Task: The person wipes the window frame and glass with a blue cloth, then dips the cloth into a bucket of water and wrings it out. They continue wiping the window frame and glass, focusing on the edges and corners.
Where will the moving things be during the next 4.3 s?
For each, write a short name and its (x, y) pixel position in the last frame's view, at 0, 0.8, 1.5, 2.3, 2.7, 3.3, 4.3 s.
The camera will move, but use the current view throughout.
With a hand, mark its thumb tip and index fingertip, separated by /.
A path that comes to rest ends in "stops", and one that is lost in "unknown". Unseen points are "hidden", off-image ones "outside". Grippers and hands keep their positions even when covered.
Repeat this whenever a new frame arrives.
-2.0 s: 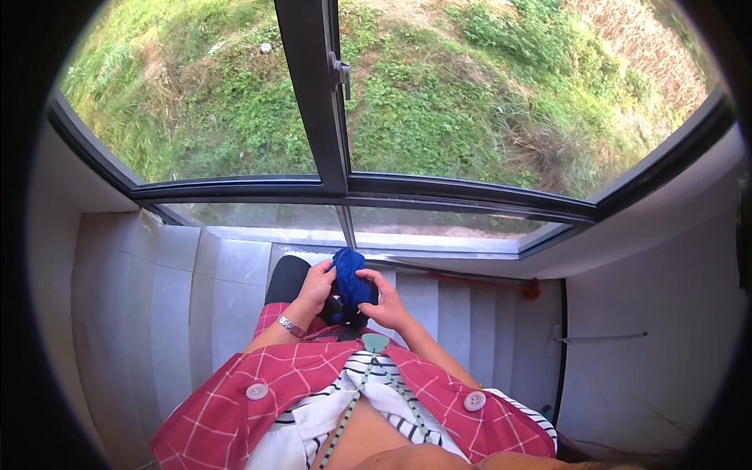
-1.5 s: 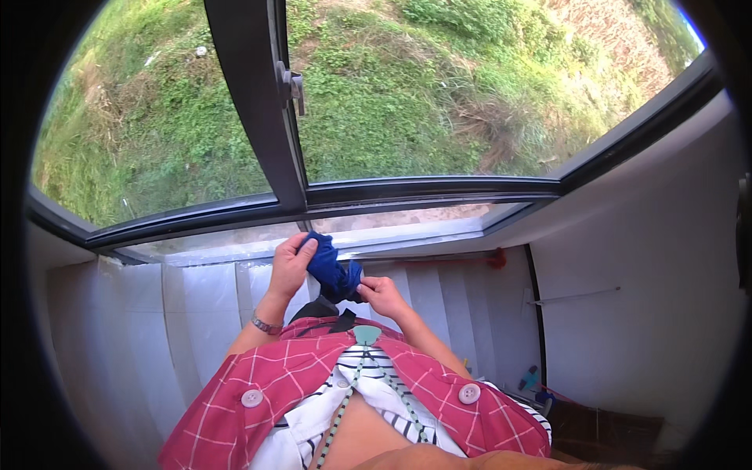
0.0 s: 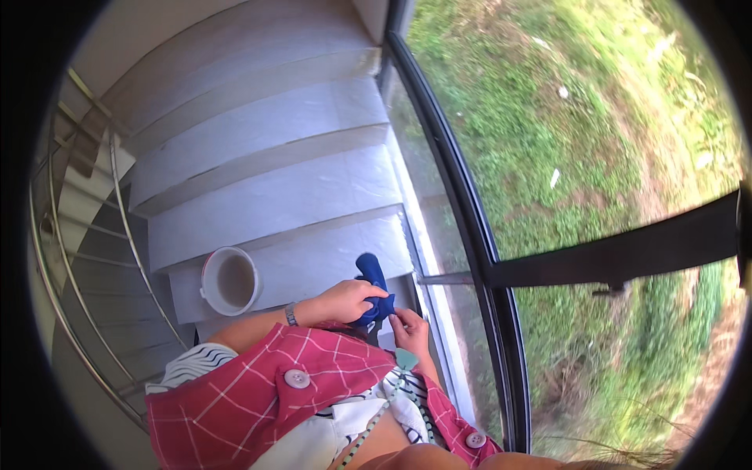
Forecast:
blue cloth: (376, 296) (186, 303) (247, 286) (253, 282) (222, 270) (225, 281) (234, 278)
left hand: (362, 303)/(380, 293) (174, 305)/(166, 291) (248, 298)/(247, 293) (273, 284)/(272, 281) (226, 286)/(227, 281) (204, 280)/(202, 273) (240, 291)/(252, 293)
right hand: (387, 315)/(389, 311) (306, 273)/(306, 269) (361, 308)/(362, 306) (326, 334)/(327, 333) (284, 302)/(282, 285) (250, 288)/(253, 284) (245, 288)/(232, 282)

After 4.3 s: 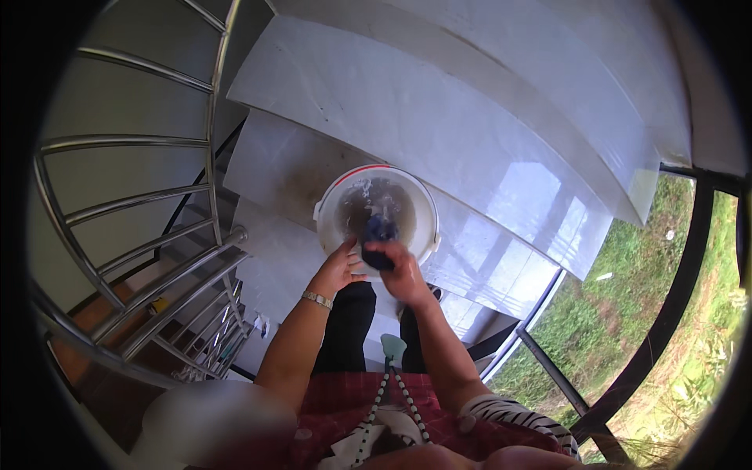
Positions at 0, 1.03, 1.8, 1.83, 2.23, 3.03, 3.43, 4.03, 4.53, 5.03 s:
blue cloth: (377, 239) (382, 264) (373, 250) (372, 250) (371, 252) (369, 294) (376, 292) (358, 258) (387, 293) (475, 361)
left hand: (354, 236)/(364, 241) (369, 266)/(392, 254) (381, 284)/(337, 224) (382, 283)/(340, 221) (379, 278)/(357, 226) (301, 305)/(372, 276) (385, 308)/(375, 280) (381, 278)/(328, 239) (380, 322)/(360, 271) (468, 401)/(498, 343)
right hand: (388, 268)/(373, 246) (421, 219)/(411, 206) (369, 210)/(358, 214) (367, 210)/(356, 211) (367, 216)/(376, 217) (451, 259)/(399, 210) (370, 243)/(367, 242) (350, 237)/(353, 228) (394, 276)/(410, 250) (516, 350)/(483, 319)

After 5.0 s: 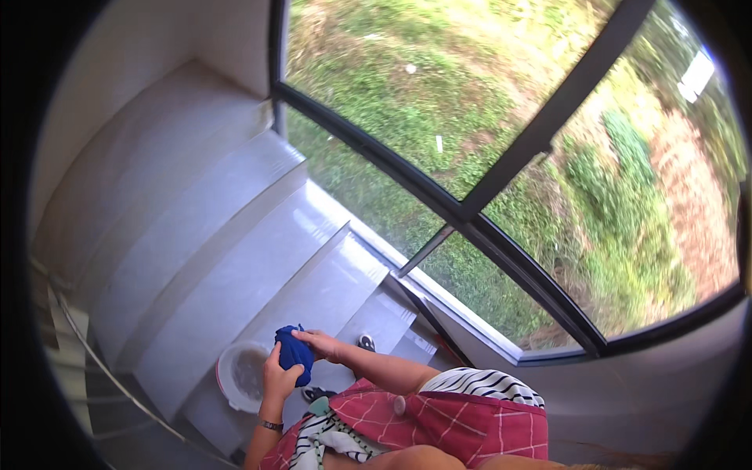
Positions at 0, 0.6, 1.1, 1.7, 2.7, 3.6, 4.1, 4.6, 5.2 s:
blue cloth: (294, 354) (365, 270) (429, 275) (492, 233) (553, 161) (554, 161) (535, 197) (508, 216) (517, 232)
left hand: (300, 367)/(278, 341) (351, 270)/(341, 247) (446, 258)/(455, 240) (431, 244)/(433, 229) (428, 258)/(426, 254) (407, 277)/(408, 272) (453, 211)/(459, 222) (510, 218)/(515, 212) (523, 228)/(532, 222)
right hand: (295, 329)/(293, 337) (415, 293)/(416, 288) (426, 292)/(426, 273) (520, 233)/(524, 221) (556, 151)/(564, 155) (544, 164)/(561, 166) (535, 219)/(542, 212) (493, 244)/(492, 242) (498, 225)/(493, 216)

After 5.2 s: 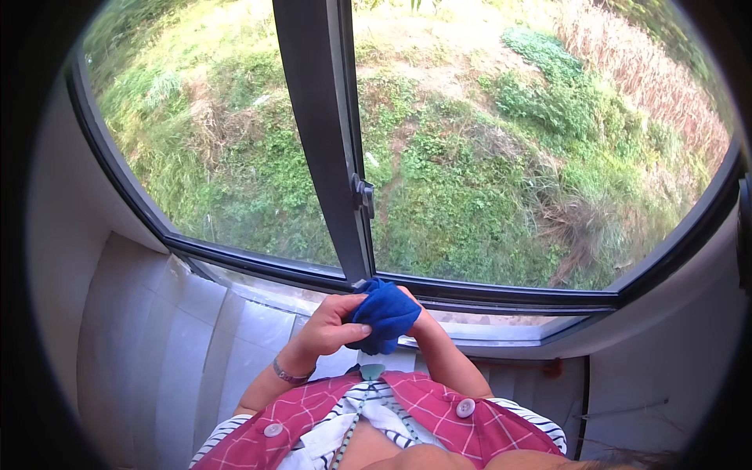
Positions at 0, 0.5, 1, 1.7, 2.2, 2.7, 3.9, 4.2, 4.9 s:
blue cloth: (383, 315) (387, 285) (367, 279) (378, 275) (371, 267) (374, 264) (369, 274) (372, 283) (363, 294)
left hand: (364, 332)/(382, 307) (364, 328)/(378, 289) (356, 320)/(371, 288) (366, 324)/(383, 300) (364, 319)/(382, 295) (369, 315)/(387, 291) (362, 321)/(379, 302) (361, 321)/(379, 300) (355, 331)/(365, 311)
right hand: (368, 307)/(362, 296) (420, 198)/(426, 191) (362, 194)/(367, 188) (395, 197)/(391, 190) (365, 189)/(377, 193) (367, 182)/(383, 190) (371, 201)/(375, 190) (373, 212)/(379, 202) (371, 219)/(379, 220)

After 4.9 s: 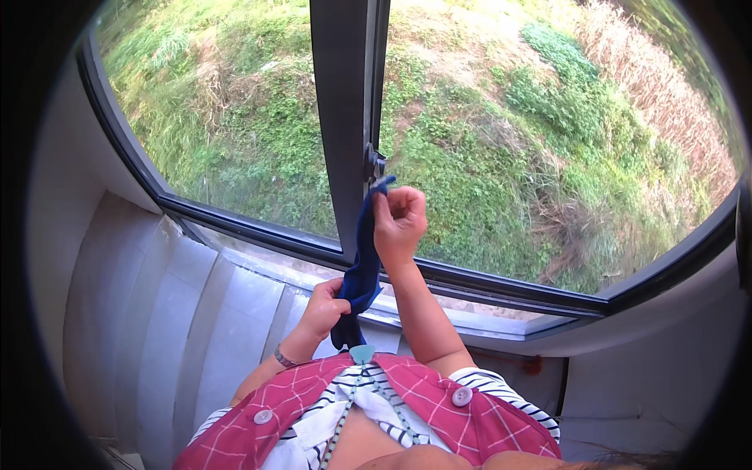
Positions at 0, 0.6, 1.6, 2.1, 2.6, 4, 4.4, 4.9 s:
blue cloth: (362, 270) (363, 277) (355, 315) (357, 324) (375, 310) (438, 319) (420, 320) (394, 320)
left hand: (349, 308)/(361, 288) (352, 311)/(367, 297) (351, 325)/(359, 317) (353, 332)/(360, 327) (364, 333)/(374, 324) (414, 330)/(424, 322) (409, 332)/(428, 324) (358, 267)/(344, 230)
right hand: (379, 193)/(388, 195) (373, 216)/(373, 211) (348, 272)/(369, 249) (368, 285)/(375, 269) (389, 287)/(386, 269) (466, 309)/(462, 306) (442, 315)/(420, 307) (413, 322)/(413, 301)

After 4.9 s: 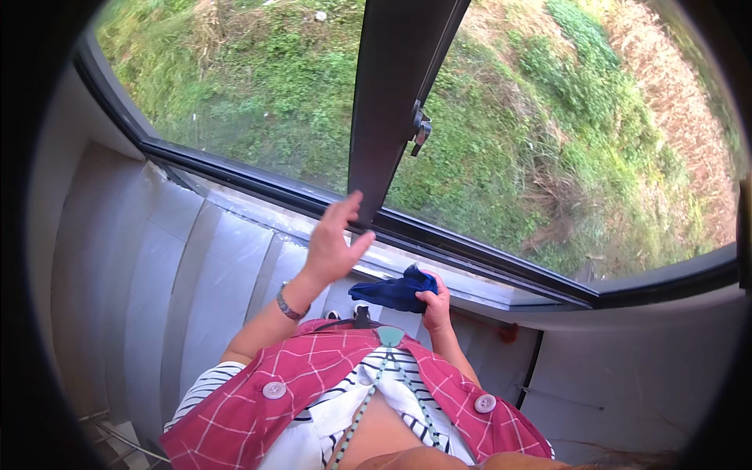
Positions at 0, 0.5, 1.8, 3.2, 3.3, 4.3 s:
blue cloth: (397, 290) (417, 261) (482, 258) (542, 287) (540, 290) (528, 295)
sliding window sash with latch: (241, 76) (250, 73) (289, 104) (309, 33) (309, 34) outside
plain dark-framed sliding window sash: (576, 141) (576, 141) (576, 141) (576, 141) (576, 141) (562, 100)
left hand: (370, 237)/(357, 194) (387, 198)/(350, 169) (416, 208)/(394, 180) (425, 217)/(412, 204) (424, 218)/(411, 204) (410, 212)/(413, 201)
right hand: (418, 295)/(420, 272) (416, 262)/(422, 242) (488, 246)/(504, 231) (592, 267)/(603, 272) (589, 267)/(602, 272) (599, 273)/(604, 267)

